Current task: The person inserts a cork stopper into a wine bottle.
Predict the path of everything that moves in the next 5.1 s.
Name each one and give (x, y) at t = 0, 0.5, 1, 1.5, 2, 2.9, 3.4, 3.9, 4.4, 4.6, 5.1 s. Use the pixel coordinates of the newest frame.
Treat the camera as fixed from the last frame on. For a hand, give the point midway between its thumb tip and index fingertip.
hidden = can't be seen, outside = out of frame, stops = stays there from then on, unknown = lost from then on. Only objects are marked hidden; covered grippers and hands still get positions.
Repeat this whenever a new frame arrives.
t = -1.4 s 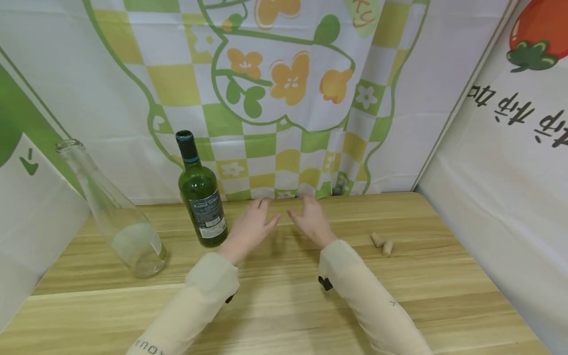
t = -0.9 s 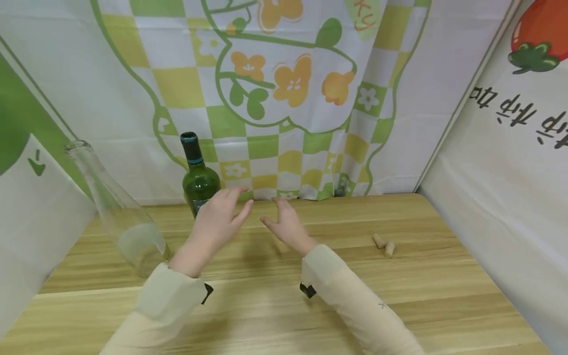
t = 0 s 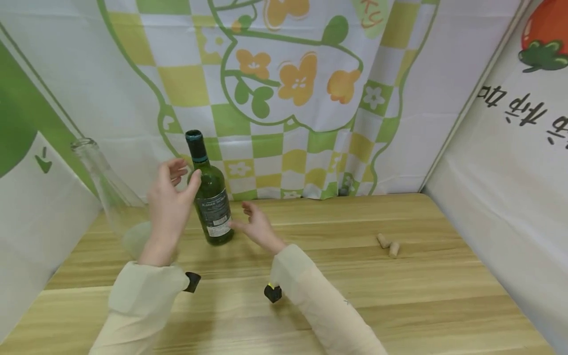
green wine bottle: (209, 192) (209, 194) (209, 192) (209, 196) (219, 210) (259, 238) (289, 245) (297, 256) stops
left hand: (187, 166) (190, 158) (197, 158) (201, 162) (214, 176) (259, 203) (291, 213) (300, 224) stops
right hand: (229, 210) (218, 210) (211, 209) (206, 214) (218, 227) (248, 253) (274, 262) (282, 271) (283, 274) (287, 275) (319, 256)

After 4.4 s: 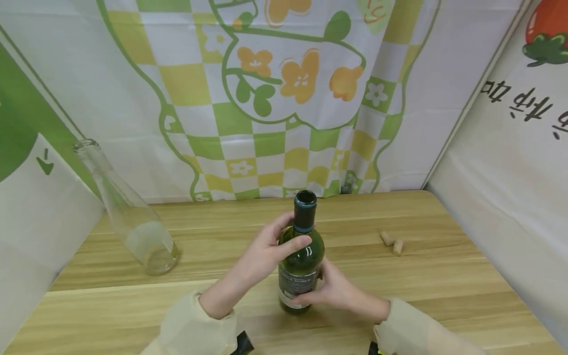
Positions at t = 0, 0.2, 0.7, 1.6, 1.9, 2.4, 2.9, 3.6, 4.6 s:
cork stopper: (387, 238) (387, 238) (387, 238) (387, 238) (387, 238) (385, 239) (383, 240) (380, 238) (369, 217)
right hand: (287, 273) (291, 274) (323, 255) (362, 239) (367, 239) (371, 240) (369, 239) (362, 239) (352, 217)

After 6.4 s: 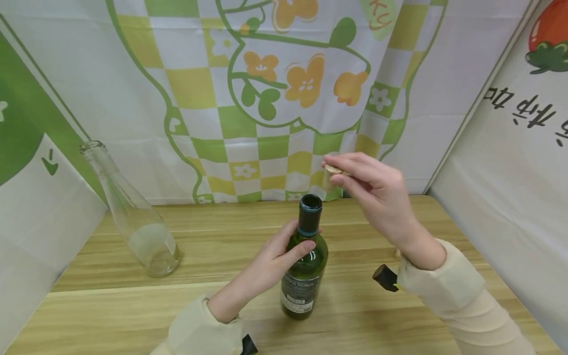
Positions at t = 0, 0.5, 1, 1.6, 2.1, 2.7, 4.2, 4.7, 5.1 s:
cork stopper: (330, 177) (316, 187) (311, 194) stops
right hand: (319, 170) (306, 179) (300, 189) (299, 196) (298, 198) (297, 200) (306, 216) (306, 238) (298, 262)

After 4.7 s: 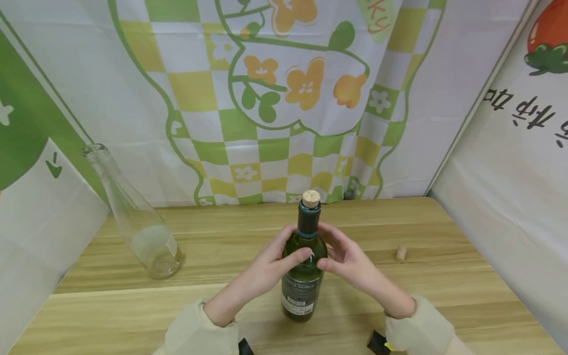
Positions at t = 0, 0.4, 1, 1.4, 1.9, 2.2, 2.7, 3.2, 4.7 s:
green wine bottle: (304, 264) (304, 264) (304, 264) (304, 262) (326, 236) (346, 211) (370, 188) (378, 180) (382, 184)
cork stopper: (311, 198) (311, 198) (311, 198) (311, 197) (335, 179) (359, 151) (390, 127) (397, 121) (404, 126)
right hand: (306, 239) (298, 263) (292, 273) (293, 270) (314, 247) (333, 224) (355, 198) (364, 191) (362, 229)

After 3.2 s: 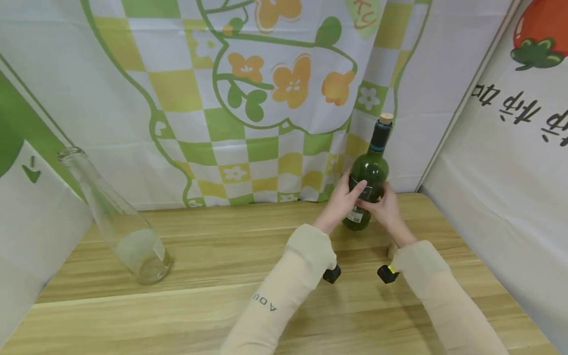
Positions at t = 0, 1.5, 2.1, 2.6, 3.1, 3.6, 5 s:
left hand: (351, 172) (325, 238) (272, 251) (230, 251) (182, 245) (124, 230) (104, 197)
right hand: (355, 189) (354, 227) (310, 237) (264, 237) (206, 226) (170, 230) (125, 236)

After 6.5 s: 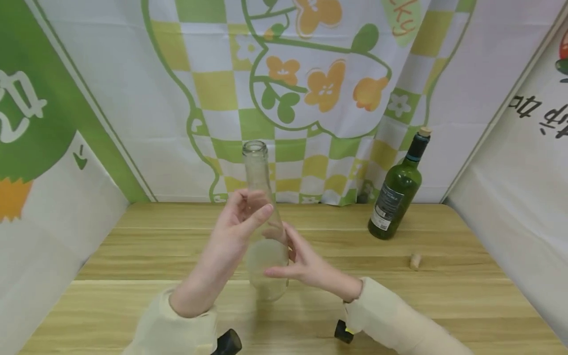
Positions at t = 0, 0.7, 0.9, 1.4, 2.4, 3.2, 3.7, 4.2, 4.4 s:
clear glass bottle: (264, 230) (307, 244) (310, 250) (311, 258) stops
left hand: (260, 203) (308, 217) (313, 224) (313, 235) (316, 235) stops
right hand: (260, 243) (298, 255) (303, 259) (304, 266) (317, 272) (372, 250) (395, 243) (402, 250) (400, 257)

